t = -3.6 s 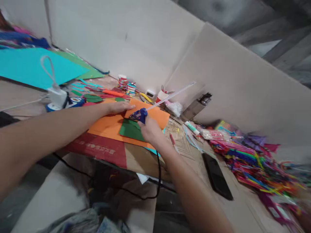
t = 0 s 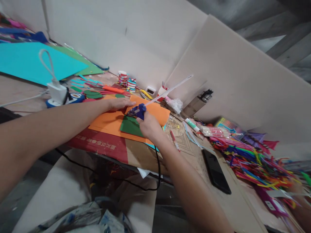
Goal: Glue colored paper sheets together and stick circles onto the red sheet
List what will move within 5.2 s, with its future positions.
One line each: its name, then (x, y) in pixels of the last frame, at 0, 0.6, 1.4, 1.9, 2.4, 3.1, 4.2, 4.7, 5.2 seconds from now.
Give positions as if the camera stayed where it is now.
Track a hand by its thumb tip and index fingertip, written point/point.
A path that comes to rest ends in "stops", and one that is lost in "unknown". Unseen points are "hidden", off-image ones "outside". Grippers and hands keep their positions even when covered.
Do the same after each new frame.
blue hot glue gun: (139, 111) (171, 124) (175, 126) (156, 120) (139, 111) (162, 120) (177, 127) (193, 128) (183, 124)
orange paper sheet: (153, 112) (148, 111) (148, 111) (147, 109) (152, 111) (146, 111) (148, 112) (147, 112) (146, 119)
left hand: (139, 104)/(128, 109) (139, 104)/(136, 109) (139, 105)/(136, 109) (138, 104)/(136, 109) (139, 104)/(129, 109) (138, 105)/(136, 108) (139, 104)/(138, 108) (135, 92)/(138, 112) (136, 119)/(135, 117)
right hand: (138, 118)/(140, 115) (170, 130)/(171, 129) (174, 131)/(175, 130) (155, 127)/(156, 125) (139, 119)/(140, 115) (160, 126)/(161, 125) (175, 132)/(175, 131) (190, 131)/(192, 135) (181, 126)/(181, 129)

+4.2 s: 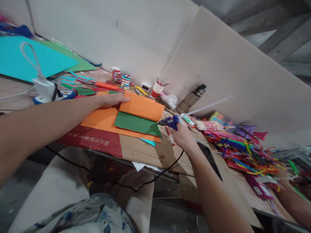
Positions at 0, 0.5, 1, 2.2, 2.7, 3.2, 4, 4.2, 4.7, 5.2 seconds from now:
blue hot glue gun: (171, 122) (186, 122) (177, 118) (176, 124) stops
orange paper sheet: (142, 107) (142, 107) (140, 114) (140, 110) (140, 113) (139, 113) stops
left hand: (132, 100)/(132, 104) (127, 87)/(133, 108) (130, 115)/(129, 113) (146, 122)/(144, 114) (142, 125)/(138, 112) (141, 124)/(137, 111) (144, 116)/(143, 111) stops
right hand: (169, 126)/(170, 126) (184, 125)/(186, 128) (176, 120)/(176, 123) (136, 119)/(139, 110) (140, 119)/(144, 112) (141, 119)/(145, 113) (142, 119)/(147, 113) (142, 119)/(146, 113) (143, 118)/(145, 116) (143, 119)/(145, 118)

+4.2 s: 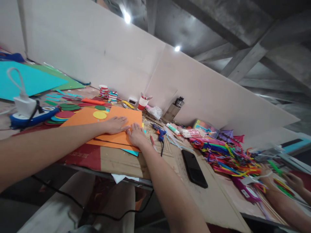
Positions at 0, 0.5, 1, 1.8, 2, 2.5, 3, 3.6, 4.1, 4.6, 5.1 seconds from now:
orange paper sheet: (123, 126) (123, 126) (122, 126) (121, 126) (121, 126) (122, 126) (122, 126) (121, 126) (121, 127) (124, 122) (130, 115)
right hand: (126, 129)/(131, 124) (127, 129)/(130, 127) (128, 129)/(130, 129) (129, 129)/(129, 129) (128, 129)/(129, 129) (129, 129)/(130, 129) (124, 130)/(127, 126) (125, 130)/(128, 127) (125, 131)/(129, 128) (137, 123)/(141, 118) (143, 119)/(143, 118)

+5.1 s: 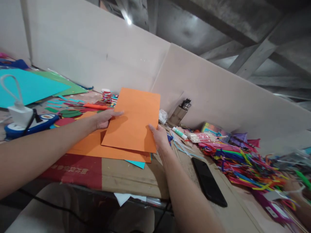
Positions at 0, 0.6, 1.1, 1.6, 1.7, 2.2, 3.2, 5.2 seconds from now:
orange paper sheet: (134, 120) (146, 106) (137, 115) (125, 122) (126, 122) (128, 128) (126, 136) (123, 139)
left hand: (124, 112)/(128, 112) (115, 97)/(119, 102) (111, 101)/(114, 109) (118, 108)/(120, 106) (119, 108)/(122, 106) (121, 110)/(125, 110) (126, 116)/(126, 118) (123, 122)/(122, 122)
right hand: (148, 125)/(148, 124) (159, 116)/(158, 116) (154, 119)/(152, 118) (139, 136)/(137, 133) (142, 130)/(139, 129) (145, 125)/(142, 127) (150, 125)/(148, 129) (150, 122)/(146, 125)

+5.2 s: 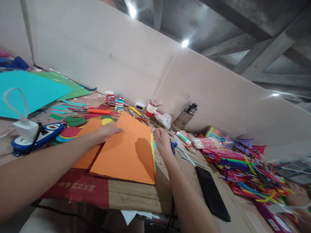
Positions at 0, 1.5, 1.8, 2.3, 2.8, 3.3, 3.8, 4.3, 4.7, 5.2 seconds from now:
blue hot glue gun: (173, 145) (173, 145) (173, 145) (173, 145) (173, 145) (173, 145) (170, 145) (172, 143) (174, 141) (152, 142)
orange paper sheet: (127, 149) hidden (124, 148) (128, 146) (128, 145) (137, 134) (140, 137) (140, 136) (136, 126) (135, 126)
dark green paper sheet: hidden hidden hidden hidden (116, 171) (133, 153) (132, 157) stops
right hand: (155, 131)/(151, 133) (150, 145)/(153, 156) (129, 190)/(124, 163) (127, 184)/(129, 158) (131, 174)/(130, 161) (150, 147)/(148, 149) (172, 139)/(172, 142) unknown

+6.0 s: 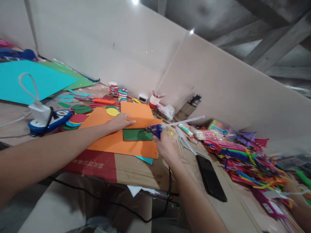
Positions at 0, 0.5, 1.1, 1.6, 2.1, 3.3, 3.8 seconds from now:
blue hot glue gun: (155, 130) (166, 129) (152, 129) (145, 128) (139, 128) (145, 133) (150, 129)
left hand: (136, 122)/(132, 123) (136, 122)/(131, 124) (133, 121)/(130, 123) (134, 118)/(127, 122) (134, 114)/(128, 121) (134, 120)/(128, 124) (134, 121)/(125, 124)
right hand: (156, 135)/(156, 132) (165, 133)/(165, 131) (151, 136)/(152, 132) (144, 135)/(144, 131) (138, 135)/(139, 131) (145, 140)/(145, 137) (150, 136)/(151, 134)

